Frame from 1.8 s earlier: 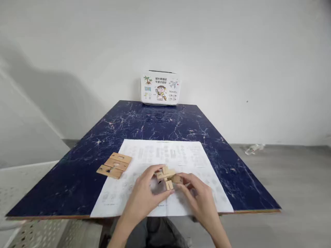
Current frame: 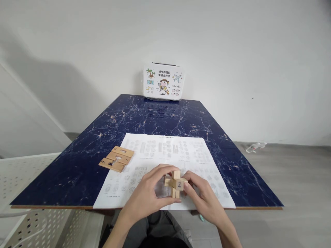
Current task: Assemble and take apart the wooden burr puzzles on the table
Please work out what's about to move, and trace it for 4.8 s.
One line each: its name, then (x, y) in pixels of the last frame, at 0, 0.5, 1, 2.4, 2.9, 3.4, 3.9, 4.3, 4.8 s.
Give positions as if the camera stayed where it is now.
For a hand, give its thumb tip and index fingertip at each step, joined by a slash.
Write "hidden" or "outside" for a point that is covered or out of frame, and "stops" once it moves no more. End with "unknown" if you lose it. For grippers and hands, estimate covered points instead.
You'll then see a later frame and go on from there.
small light wooden burr puzzle: (175, 183) (174, 181) (192, 141) (197, 138) stops
flat wooden piece with oval slot: (124, 151) (124, 151) (124, 151) (124, 151) (124, 151) (130, 151) (169, 156) (176, 158) (175, 159)
flat wooden piece with notched slot: (118, 158) (118, 158) (118, 158) (118, 158) (118, 158) (129, 158) (173, 162) (178, 163) (175, 164)
flat wooden piece with notched slot: (112, 165) (112, 165) (112, 165) (112, 165) (112, 165) (125, 166) (173, 172) (176, 171) (172, 172)
left hand: (180, 200)/(179, 172) (177, 195)/(179, 170) (173, 189)/(172, 167) (172, 182)/(174, 173) (138, 168)/(136, 156) (129, 171)/(128, 149) (165, 172)/(168, 153) (168, 174)/(167, 152) (163, 173)/(163, 159)
right hand: (183, 182)/(183, 192) (183, 178)/(179, 179) (195, 138)/(198, 140) (185, 149)/(195, 156) (182, 151)/(186, 156) (181, 153)/(186, 157) (181, 155)/(186, 156) (181, 155)/(185, 157) (177, 166)/(179, 159)

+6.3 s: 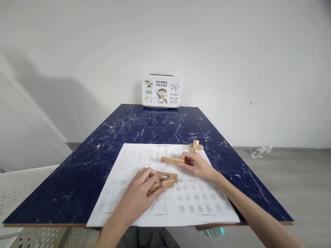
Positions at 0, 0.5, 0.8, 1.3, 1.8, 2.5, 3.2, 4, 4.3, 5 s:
flat wooden piece with oval slot: (172, 161) (171, 162) (169, 163) (167, 160) (168, 158) (168, 159) (166, 162) (164, 167) (164, 168) (164, 161)
flat wooden piece with notched slot: (161, 185) (162, 173) (162, 172) (158, 167) (159, 166) (155, 167) (154, 168) (157, 167) (159, 166) (156, 166)
left hand: (162, 187)/(158, 191) (156, 178)/(158, 180) (157, 177)/(159, 180) (158, 172)/(158, 178) (159, 171)/(160, 178) (160, 170)/(162, 178) (161, 170)/(161, 180) (162, 171)/(163, 179) (163, 170)/(162, 179) (169, 175)/(168, 172)
right hand: (177, 165)/(184, 166) (177, 170)/(183, 171) (174, 172)/(179, 173) (173, 169)/(176, 171) (175, 167)/(177, 169) (176, 167)/(177, 170) (176, 170)/(177, 174) (173, 177)/(174, 179) (172, 177)/(171, 180) (175, 166)/(175, 168)

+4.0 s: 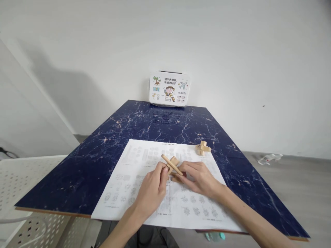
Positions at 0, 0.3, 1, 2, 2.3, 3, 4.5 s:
flat wooden piece with oval slot: (172, 165) (171, 166) (172, 159) (173, 172) (167, 163) (167, 163) (155, 168)
flat wooden piece with notched slot: (175, 178) (175, 178) (175, 178) (175, 178) (175, 178) (175, 178) (174, 161)
flat wooden piece with notched slot: (171, 165) (172, 164) (171, 163) (170, 158) (169, 157) (169, 160) (159, 178)
left hand: (168, 169)/(168, 178) (168, 168)/(167, 177) (175, 174)/(174, 171) (169, 174)/(174, 180) (166, 169)/(167, 175) (164, 167)/(164, 176) (153, 159)/(153, 170)
right hand: (178, 176)/(179, 178) (177, 176)/(176, 179) (181, 165)/(181, 168) (183, 173)/(181, 178) (181, 161)/(183, 167) (175, 176)/(177, 172) (180, 160)/(185, 172)

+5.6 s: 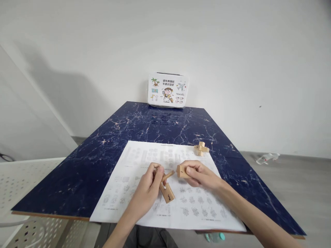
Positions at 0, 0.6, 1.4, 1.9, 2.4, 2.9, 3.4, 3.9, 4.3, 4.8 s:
flat wooden piece with oval slot: (164, 176) (169, 176) (169, 174) (170, 181) (168, 175) (179, 162) (184, 145) (190, 140) (185, 143) (185, 143)
flat wooden piece with notched slot: (184, 171) (184, 184) (170, 185) (170, 191) (168, 188) (179, 158) (187, 150) (189, 143) (186, 143) (186, 143)
flat wooden piece with notched slot: (165, 189) (174, 197) (173, 196) (171, 199) (173, 195) (179, 162) (184, 150) (187, 144) stops
left hand: (164, 167)/(164, 177) (175, 173)/(174, 186) (168, 169)/(170, 182) (170, 170)/(173, 176) (168, 165)/(172, 175) (148, 166)/(152, 165) (147, 178)/(146, 163) (147, 179)/(147, 165) stops
right hand: (185, 169)/(181, 177) (185, 185)/(177, 185) (177, 183)/(173, 174) (177, 186)/(177, 183) (179, 185)/(175, 181) (189, 158)/(187, 156) (192, 148)/(190, 148) (189, 151)/(188, 140) (178, 167)/(176, 170) (177, 167)/(176, 170)

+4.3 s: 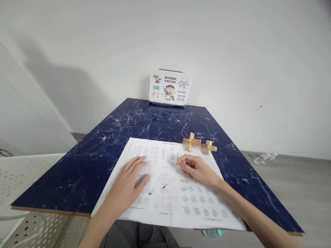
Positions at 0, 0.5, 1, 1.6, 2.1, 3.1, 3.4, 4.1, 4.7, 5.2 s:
right hand: (180, 164)/(178, 168) (179, 164)/(178, 168) (179, 165)/(178, 168) (179, 162)/(178, 164) (179, 159)/(178, 162) (179, 159)/(177, 163) (179, 160)/(177, 162) (179, 159)/(177, 162) (204, 142)/(201, 141) (206, 141)/(210, 132)

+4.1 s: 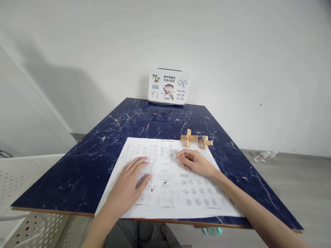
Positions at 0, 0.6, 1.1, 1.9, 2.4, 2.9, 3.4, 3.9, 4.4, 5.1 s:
small light wooden burr puzzle: (205, 143) (205, 143) (205, 143) (205, 141) (203, 137) (185, 151) (180, 160) (183, 160) (184, 164) (182, 161)
right hand: (179, 158)/(177, 161) (203, 140)/(200, 140) (205, 140)/(209, 131) (201, 141)/(203, 135) (199, 139)/(207, 129) (181, 161)/(182, 142) (176, 173)/(173, 156) (174, 176)/(170, 154) (175, 180)/(172, 155) (177, 163)/(178, 163)

